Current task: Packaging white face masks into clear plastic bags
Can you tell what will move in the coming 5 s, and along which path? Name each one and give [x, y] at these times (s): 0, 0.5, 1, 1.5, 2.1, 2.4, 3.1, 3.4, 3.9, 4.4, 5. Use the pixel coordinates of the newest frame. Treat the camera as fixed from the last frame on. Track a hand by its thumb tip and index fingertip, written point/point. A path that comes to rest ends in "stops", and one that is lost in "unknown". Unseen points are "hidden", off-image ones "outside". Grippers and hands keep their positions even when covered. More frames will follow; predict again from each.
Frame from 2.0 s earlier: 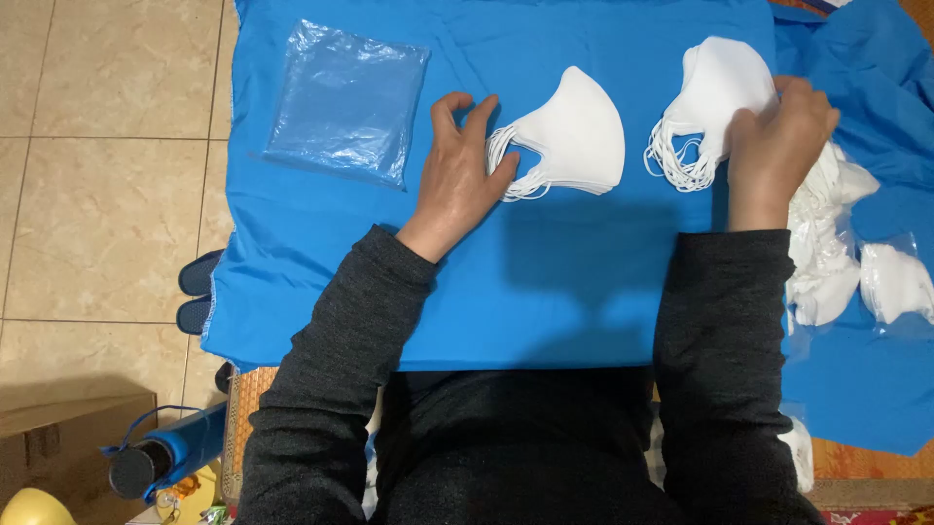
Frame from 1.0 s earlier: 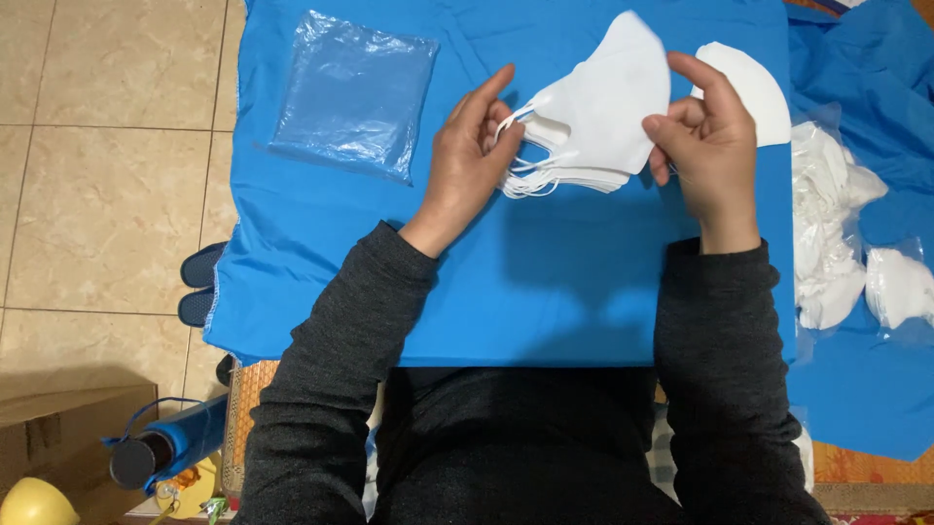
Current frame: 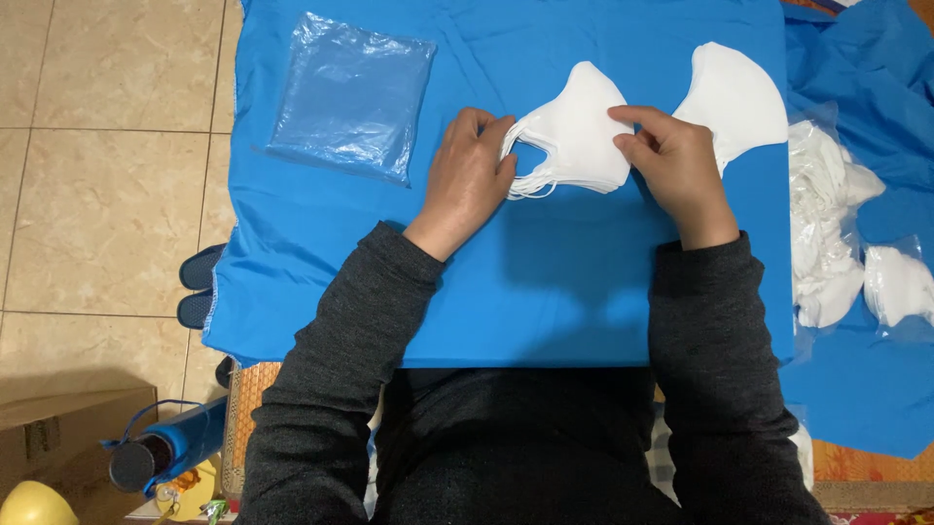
white face mask: [736, 99] [736, 99] [728, 95] [728, 94] [736, 89] [730, 93] [727, 93] [727, 93] [727, 90] [730, 91] [713, 84]
left hand: [508, 157]/[510, 120] [523, 155]/[507, 116] [522, 154]/[507, 116] [520, 157]/[509, 117] [520, 156]/[507, 114] [521, 157]/[507, 113] [520, 156]/[507, 113] [520, 156]/[507, 112] [521, 156]/[506, 110] [521, 156]/[507, 111] [558, 164]/[540, 78]
right hand: [623, 138]/[614, 116] [761, 97]/[765, 69] [750, 118]/[786, 86] [751, 121]/[773, 106] [760, 115]/[801, 63] [761, 120]/[782, 77] [768, 121]/[776, 85] [770, 119]/[775, 78] [771, 125]/[777, 86] [770, 118]/[794, 76] [748, 96]/[783, 89]

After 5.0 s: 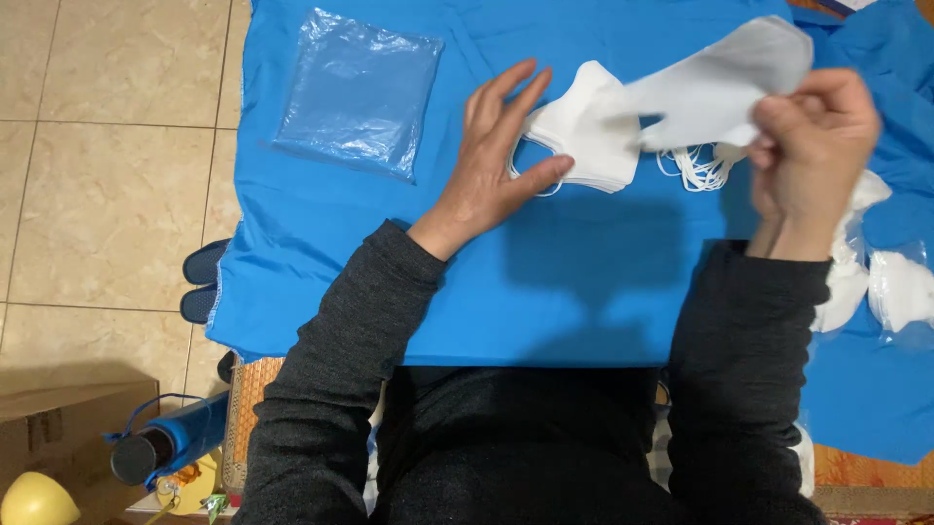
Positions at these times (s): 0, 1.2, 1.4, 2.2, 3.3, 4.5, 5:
white face mask: [722, 85] [590, 124] [595, 123] [595, 123] hidden hidden hidden
white face mask: hidden [747, 95] [747, 95] [737, 91] [652, 99] [591, 124] [595, 123]
left hand: [566, 163]/[549, 76] [515, 154]/[515, 115] [530, 151]/[514, 107] [535, 154]/[519, 104] [570, 160]/[535, 60] [521, 148]/[513, 101] [533, 146]/[512, 102]
right hand: [757, 97]/[792, 90] [628, 147]/[616, 124] [667, 117]/[666, 93] [759, 119]/[790, 87] [683, 106]/[696, 100] [626, 137]/[623, 107] [676, 107]/[677, 86]

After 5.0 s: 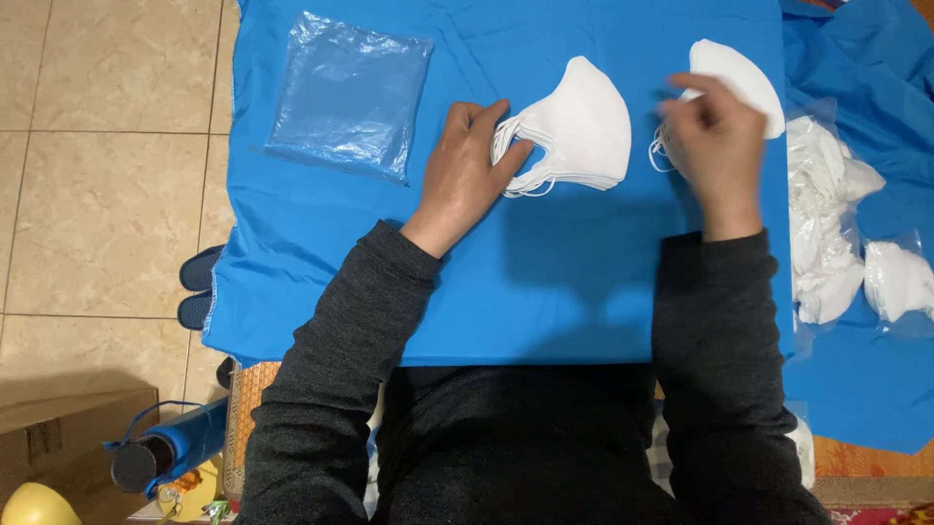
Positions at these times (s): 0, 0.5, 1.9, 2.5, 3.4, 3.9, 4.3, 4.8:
white face mask: [741, 82] [741, 82] [695, 79] [611, 91] [582, 124] stops
left hand: [525, 146]/[503, 102] [524, 135]/[500, 95] [553, 153]/[532, 73] [517, 124]/[498, 60] [518, 148]/[516, 107] [503, 155]/[513, 116] [525, 149]/[509, 102] [521, 149]/[507, 104]
right hand: [667, 104]/[667, 83] [750, 122]/[784, 73] [727, 96]/[753, 85] [639, 114]/[642, 90] [622, 136]/[611, 116] [627, 136]/[614, 112] [762, 127]/[768, 107] [754, 127]/[765, 106]

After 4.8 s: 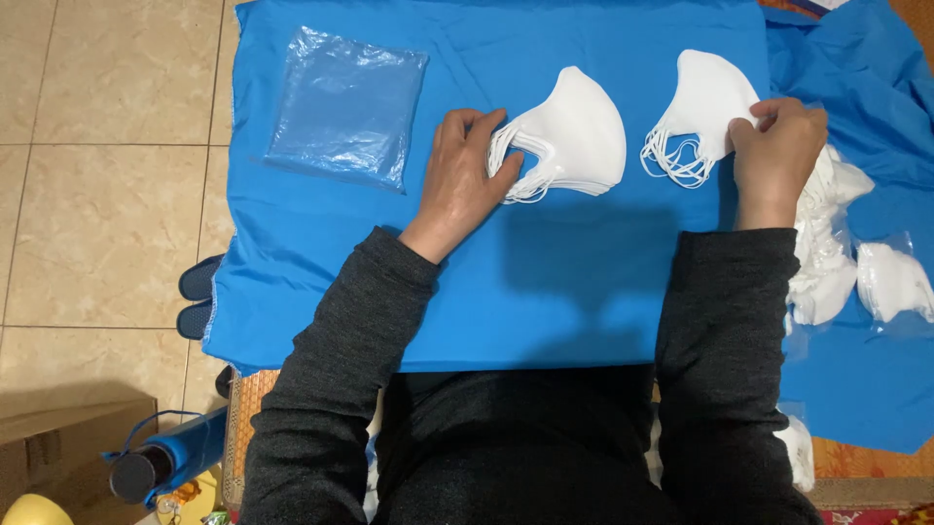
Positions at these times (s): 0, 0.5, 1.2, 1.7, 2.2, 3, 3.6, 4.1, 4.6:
white face mask: [712, 101] [717, 95] [667, 85] [600, 97] [576, 128] [584, 130] stops
left hand: [515, 156]/[501, 114] [516, 158]/[501, 113] [547, 170]/[531, 95] [512, 138]/[498, 78] [509, 155]/[516, 115] [521, 164]/[503, 110] stops
right hand: [743, 133]/[753, 113] [752, 130]/[755, 122] [692, 115]/[726, 71] [641, 108]/[632, 83] [618, 134]/[603, 115] [722, 104]/[740, 75] [733, 126]/[753, 98] [734, 131]/[756, 108] [735, 131]/[769, 87]

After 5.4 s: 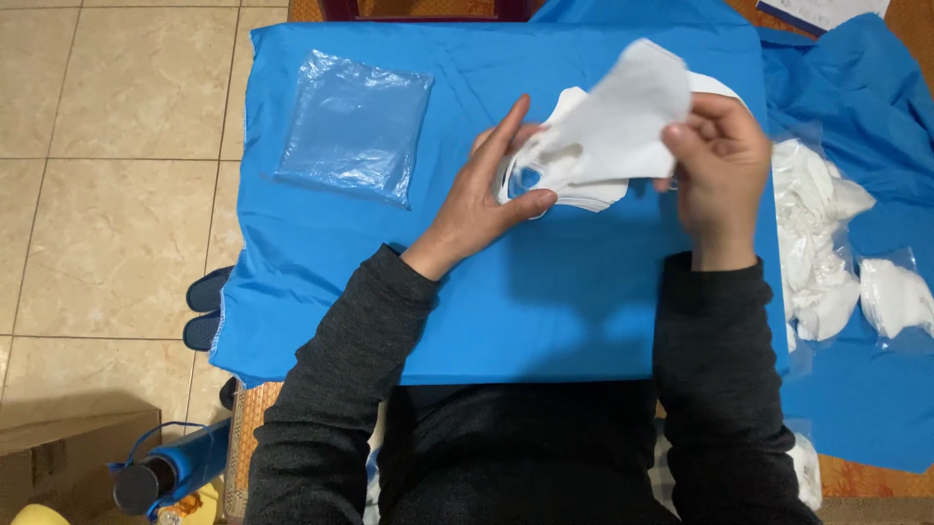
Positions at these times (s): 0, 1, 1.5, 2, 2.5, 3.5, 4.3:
white face mask: [625, 120] [576, 148] [585, 147] stops
white face mask: hidden [713, 121] [713, 121] [706, 120] [711, 117] [702, 125] [688, 119]
left hand: [550, 195]/[522, 100] [514, 178]/[512, 135] [517, 172]/[506, 132] [515, 173]/[506, 133] [515, 173]/[506, 132] [515, 175]/[505, 133] [546, 176]/[523, 108]
right hand: [666, 126]/[676, 104] [618, 164]/[605, 142] [747, 127]/[750, 95] [730, 144]/[745, 118] [730, 147]/[762, 95] [747, 144]/[747, 115] [745, 109]/[752, 112]

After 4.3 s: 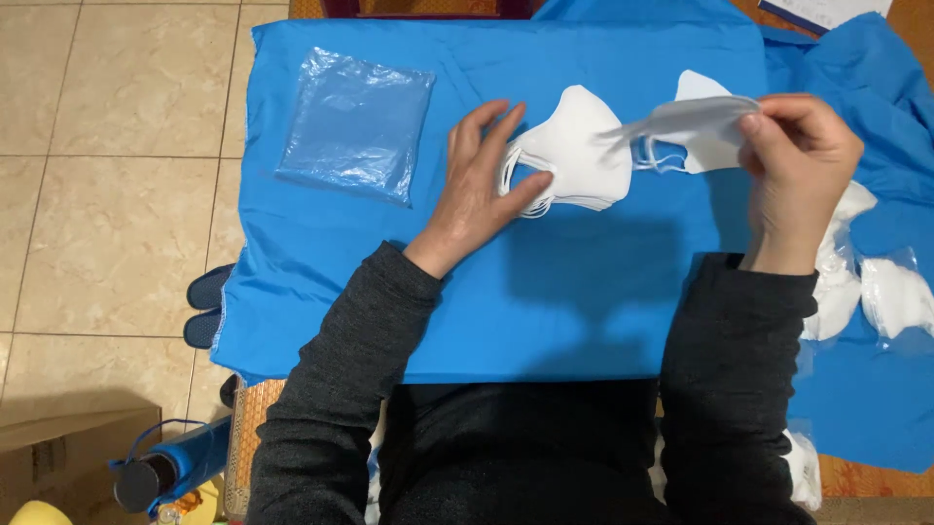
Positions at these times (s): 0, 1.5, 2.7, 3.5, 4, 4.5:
white face mask: [689, 118] [578, 148] [585, 146] hidden hidden hidden
white face mask: [709, 143] [709, 143] [710, 120] [609, 122] [588, 143] [584, 146]
left hand: [545, 175]/[523, 107] [510, 178]/[510, 134] [522, 169]/[519, 131] [519, 155]/[502, 95] [515, 166]/[515, 123] [530, 168]/[506, 124]
right hand: [746, 109]/[753, 112] [636, 160]/[615, 140] [740, 149]/[741, 152] [645, 136]/[655, 92] [622, 151]/[630, 105] [600, 159]/[624, 110]

